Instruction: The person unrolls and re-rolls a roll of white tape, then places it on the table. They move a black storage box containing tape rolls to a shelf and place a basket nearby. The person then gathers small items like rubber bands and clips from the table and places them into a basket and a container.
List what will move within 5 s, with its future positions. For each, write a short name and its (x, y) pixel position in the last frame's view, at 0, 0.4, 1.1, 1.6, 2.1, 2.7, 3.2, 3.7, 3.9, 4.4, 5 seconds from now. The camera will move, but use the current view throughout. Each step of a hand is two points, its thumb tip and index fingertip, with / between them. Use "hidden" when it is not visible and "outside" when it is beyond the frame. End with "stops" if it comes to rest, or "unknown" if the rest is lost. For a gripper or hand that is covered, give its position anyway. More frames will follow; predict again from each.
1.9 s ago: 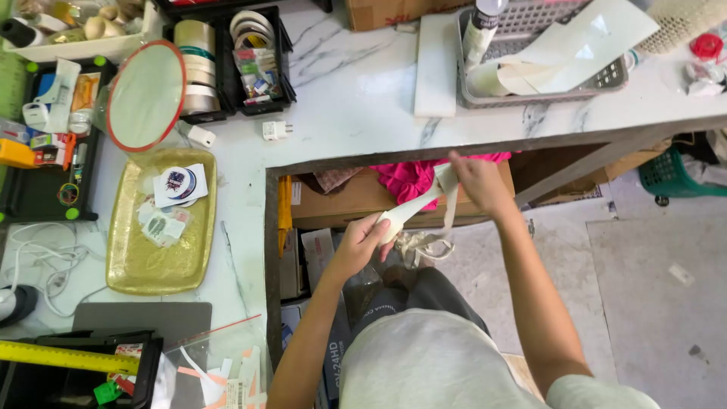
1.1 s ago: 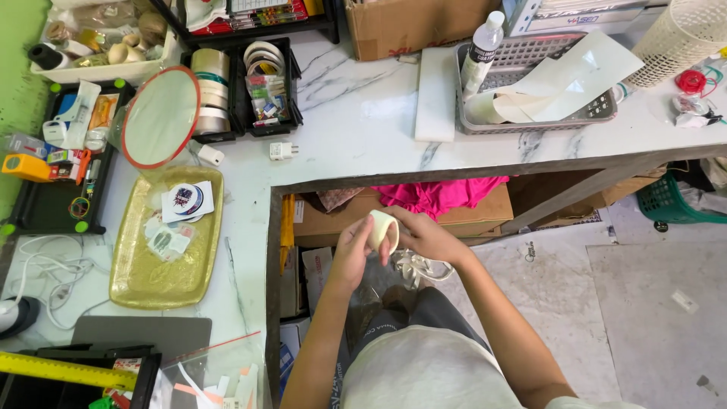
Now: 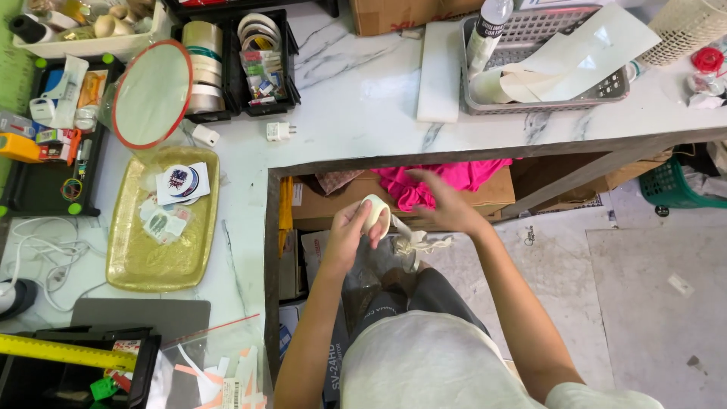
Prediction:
roll of white tape: (375, 216) (341, 182) (401, 221) (388, 211) (341, 175) (395, 209) (379, 210) (389, 212) (358, 179) (391, 208) (382, 214)
left hand: (367, 201)/(384, 216) (325, 174)/(348, 174) (396, 220)/(405, 225) (376, 196)/(394, 214) (319, 168)/(350, 165) (398, 219)/(400, 214) (373, 198)/(391, 214) (381, 195)/(398, 212) (338, 172)/(369, 168) (391, 220)/(399, 215) (373, 198)/(382, 219)
right hand: (415, 204)/(413, 170) (393, 228)/(387, 226) (455, 152)/(427, 152) (416, 217)/(401, 182) (396, 226)/(393, 222) (463, 172)/(444, 163) (445, 176)/(427, 192) (400, 226)/(386, 198) (398, 223)/(391, 223) (447, 175)/(426, 177) (409, 220)/(394, 184)

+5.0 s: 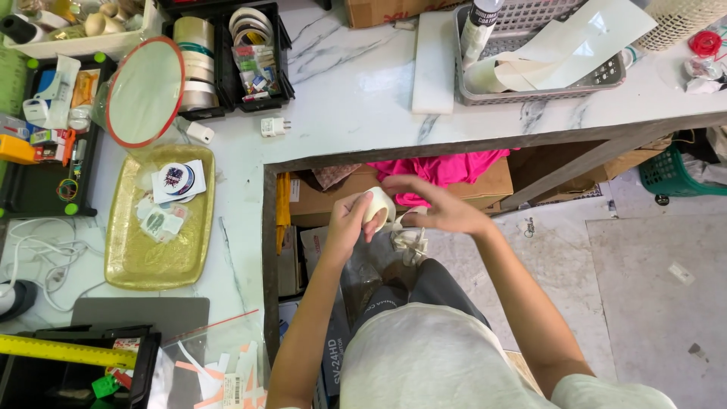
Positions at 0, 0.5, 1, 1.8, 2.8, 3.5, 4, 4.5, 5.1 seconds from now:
roll of white tape: (378, 208) (321, 157) (381, 197) (373, 206) (249, 185) (384, 195) (354, 164) (376, 185) (365, 200)
left hand: (369, 193)/(379, 213) (301, 156)/(328, 143) (384, 210)/(386, 195) (383, 196)/(382, 213) (213, 175)/(234, 198) (373, 176)/(384, 200) (332, 156)/(368, 155) (372, 199)/(383, 184) (363, 189)/(373, 207)
right hand: (406, 214)/(390, 178) (389, 227)/(378, 227) (456, 163)/(437, 168) (391, 203)/(378, 185) (474, 203)/(465, 200) (396, 209)/(390, 163) (401, 221)/(379, 212) (437, 206)/(414, 198) (430, 185)/(418, 167)

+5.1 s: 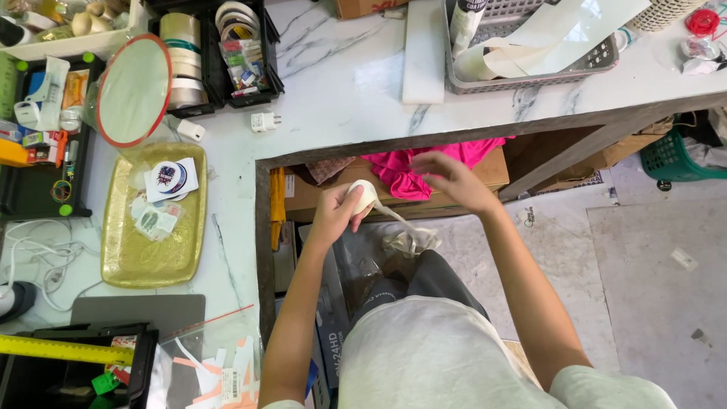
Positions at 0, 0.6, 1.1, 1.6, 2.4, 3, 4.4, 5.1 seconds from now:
roll of white tape: (361, 197) (362, 200) (359, 195) (335, 200) (248, 186) (326, 183) (335, 167) (359, 204)
left hand: (359, 186)/(370, 204) (355, 180)/(370, 203) (343, 178)/(363, 197) (330, 184)/(346, 202) (205, 175)/(221, 201) (295, 166)/(313, 192) (342, 191)/(343, 150) (373, 200)/(364, 207)
right hand: (426, 179)/(413, 161) (396, 194)/(390, 183) (388, 198)/(375, 160) (394, 206)/(385, 200) (443, 209)/(437, 208) (382, 222)/(374, 163) (409, 237)/(385, 234) (402, 217)/(391, 196)

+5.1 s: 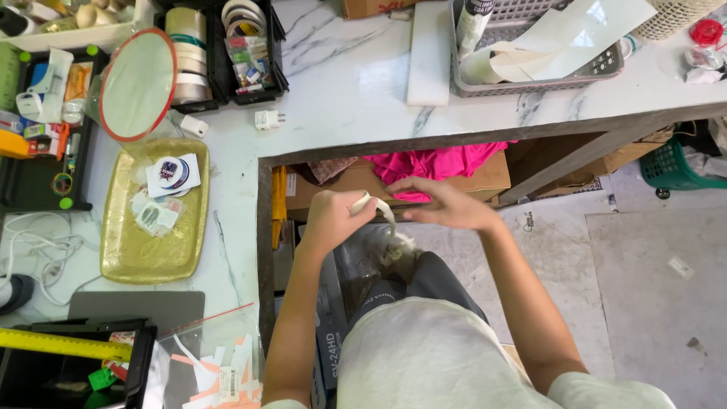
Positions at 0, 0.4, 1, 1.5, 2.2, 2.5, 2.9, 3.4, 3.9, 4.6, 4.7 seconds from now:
roll of white tape: (361, 204) (364, 200) (301, 182) (321, 219) (321, 155) (362, 175) (359, 179) (337, 187) (272, 165) (251, 172) (262, 171)
left hand: (375, 200)/(366, 207) (382, 199)/(366, 208) (318, 174)/(304, 195) (330, 206)/(334, 224) (315, 171)/(322, 138) (364, 206)/(371, 169) (366, 188)/(359, 184) (353, 189)/(343, 192) (261, 156)/(276, 159) (227, 166)/(244, 177) (248, 165)/(263, 173)
right hand: (405, 218)/(393, 197) (387, 206)/(383, 186) (444, 172)/(440, 164) (484, 155)/(477, 153) (416, 288)/(413, 285) (435, 286)/(433, 284) (400, 211)/(388, 193) (421, 182)/(418, 169) (435, 185)/(436, 171) (476, 167)/(472, 162) (476, 174)/(470, 161)

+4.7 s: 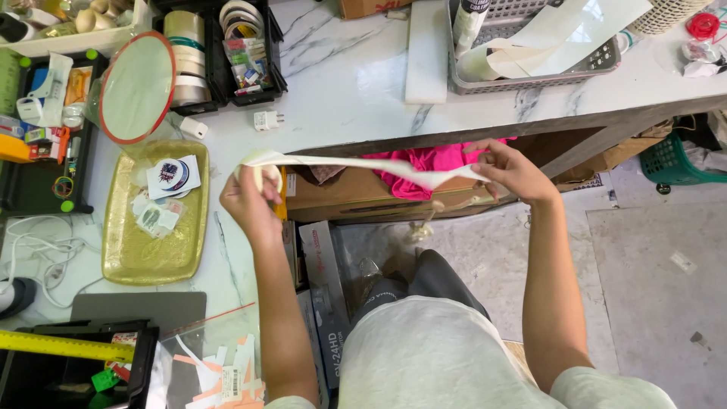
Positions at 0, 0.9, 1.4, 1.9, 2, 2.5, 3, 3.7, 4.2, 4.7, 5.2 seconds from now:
roll of white tape: (260, 172) (339, 182) (311, 187) (326, 208) (321, 209) (328, 236) (276, 227) (385, 212) (374, 226) (383, 230) (340, 166)
left hand: (246, 165)/(261, 173) (370, 177)/(345, 193) (336, 180)/(318, 195) (347, 204)/(327, 219) (343, 206)/(325, 220) (341, 233)/(335, 244) (250, 227)/(278, 234) (388, 198)/(389, 221) (375, 201)/(377, 231) (383, 206)/(394, 236) (324, 165)/(353, 157)
right hand: (473, 171)/(467, 158) (387, 176)/(386, 165) (417, 175)/(408, 165) (431, 168)/(424, 160) (444, 166)/(436, 153) (441, 185)/(438, 175) (461, 194)/(455, 193) (398, 229)/(375, 179) (425, 212)/(406, 198) (462, 160)/(444, 150) (412, 210)/(399, 207)

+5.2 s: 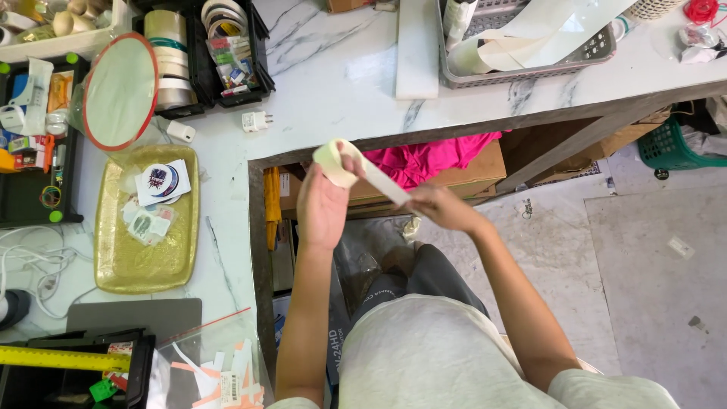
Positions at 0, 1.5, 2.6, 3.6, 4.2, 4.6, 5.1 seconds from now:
roll of white tape: (337, 162) (380, 217) (385, 211) (392, 197) (389, 205) (394, 214) (387, 216)
left hand: (321, 163)/(351, 154) (385, 209)/(392, 216) (397, 224)/(388, 210) (390, 200)/(385, 174) (389, 210)/(387, 173) (390, 220)/(388, 186) (394, 218)/(387, 214)
right hand: (411, 206)/(398, 203) (394, 229)/(381, 197) (398, 221)/(391, 191) (402, 204)/(399, 172) (404, 215)/(393, 183) (405, 228)/(393, 192) (402, 227)/(393, 194)

